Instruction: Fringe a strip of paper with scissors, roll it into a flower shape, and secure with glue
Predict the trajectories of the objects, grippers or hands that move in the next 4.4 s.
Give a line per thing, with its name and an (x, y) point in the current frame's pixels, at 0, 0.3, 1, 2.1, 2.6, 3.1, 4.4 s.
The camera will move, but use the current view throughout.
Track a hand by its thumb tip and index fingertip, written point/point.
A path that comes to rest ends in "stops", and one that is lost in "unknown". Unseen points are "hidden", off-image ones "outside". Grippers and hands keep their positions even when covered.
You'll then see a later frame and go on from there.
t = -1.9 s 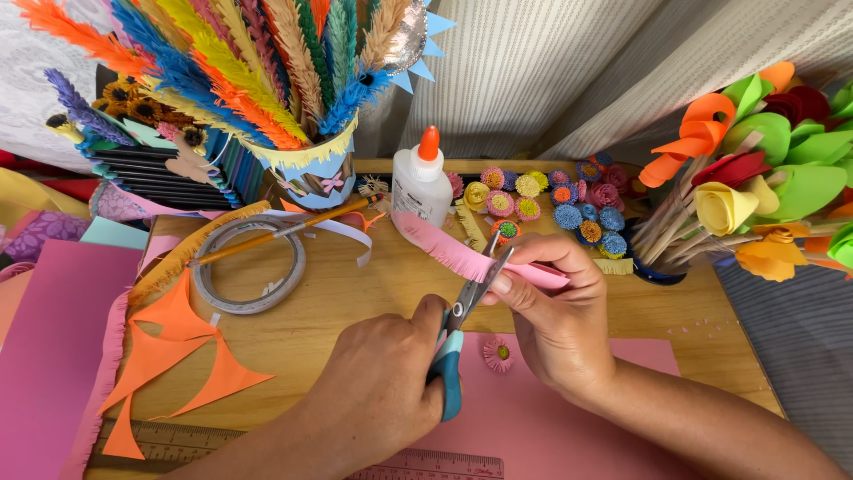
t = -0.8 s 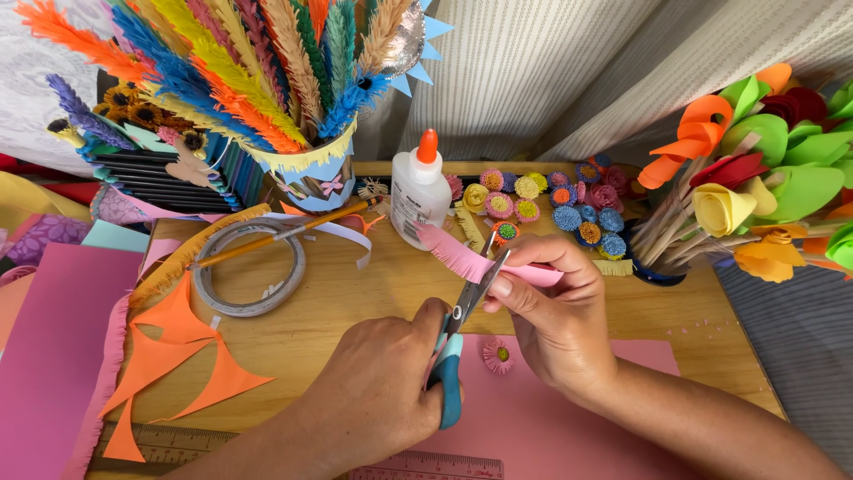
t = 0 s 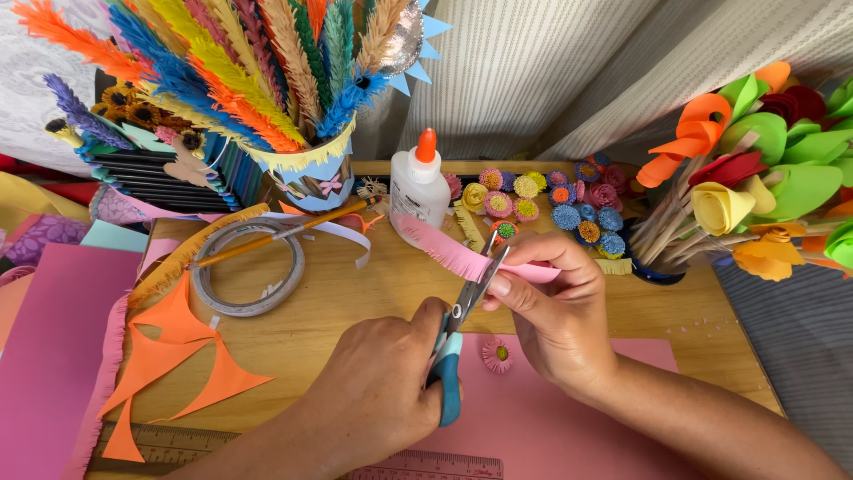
right hand: (495, 284)/(508, 263) (495, 282)/(507, 267) (479, 275)/(488, 255) (490, 270)/(498, 250) (489, 273)/(498, 256) (489, 274)/(499, 257) (494, 281)/(506, 264)

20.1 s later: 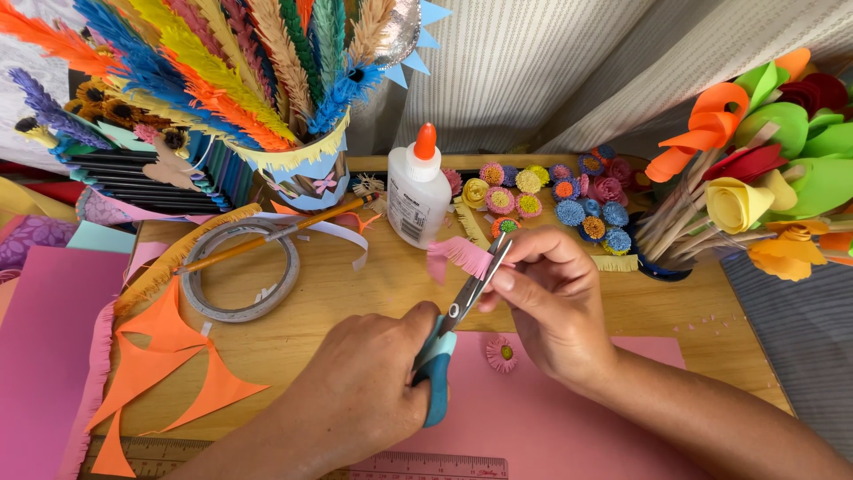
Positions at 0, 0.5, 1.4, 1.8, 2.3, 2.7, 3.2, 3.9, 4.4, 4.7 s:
teal-handled scissors: (445, 325) (428, 337) (408, 317) (398, 313) (414, 316) (415, 316) (423, 311) stops
pink fringed paper strip: (462, 253) (459, 269) (456, 223) (452, 239) (472, 246) (477, 251) (481, 257) (475, 258) stops
left hand: (414, 381)/(416, 358) (383, 381)/(381, 358) (367, 365)/(363, 338) (358, 358)/(357, 336) (368, 358)/(365, 343) (373, 353)/(370, 340) (374, 349)/(375, 334) (370, 348)/(378, 332) (371, 344)/(373, 335) (372, 340)/(376, 336)
right hand: (498, 277)/(504, 262) (495, 314)/(463, 263) (481, 275)/(462, 231) (464, 281)/(453, 232) (483, 288)/(473, 253) (477, 299)/(475, 252) (492, 293)/(482, 256) (486, 303)/(477, 269) (480, 303)/(470, 272) (478, 303)/(468, 273)

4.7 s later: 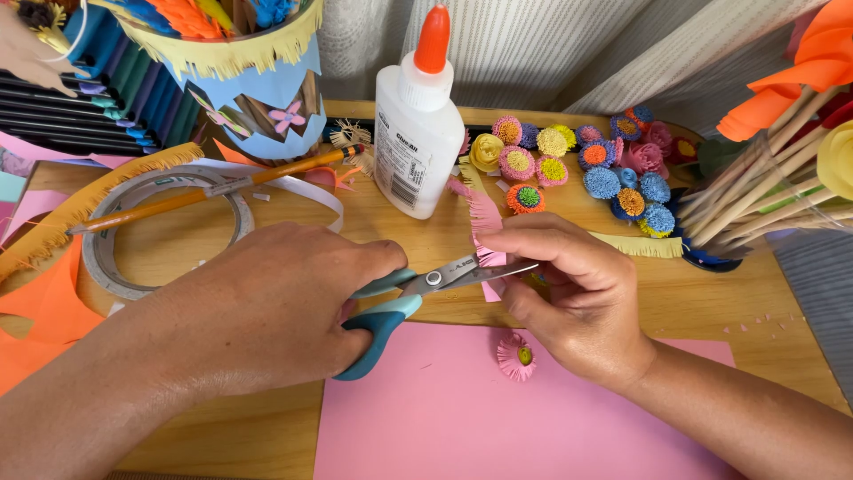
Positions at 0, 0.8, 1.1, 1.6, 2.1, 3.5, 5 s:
pink fringed paper strip: (485, 224) (488, 220) (488, 217) (489, 219) (489, 219) (504, 219) (494, 224)
left hand: (351, 328)/(356, 322) (348, 324)/(351, 316) (347, 320)/(352, 314) (344, 319)/(352, 313) (344, 313)/(352, 310) (332, 334)/(348, 309) (340, 334)/(352, 308)
right hand: (492, 284)/(484, 242) (491, 281)/(487, 239) (491, 276)/(489, 236) (491, 278)/(490, 240) (492, 277)/(487, 236) (509, 286)/(507, 218) (494, 289)/(494, 239)

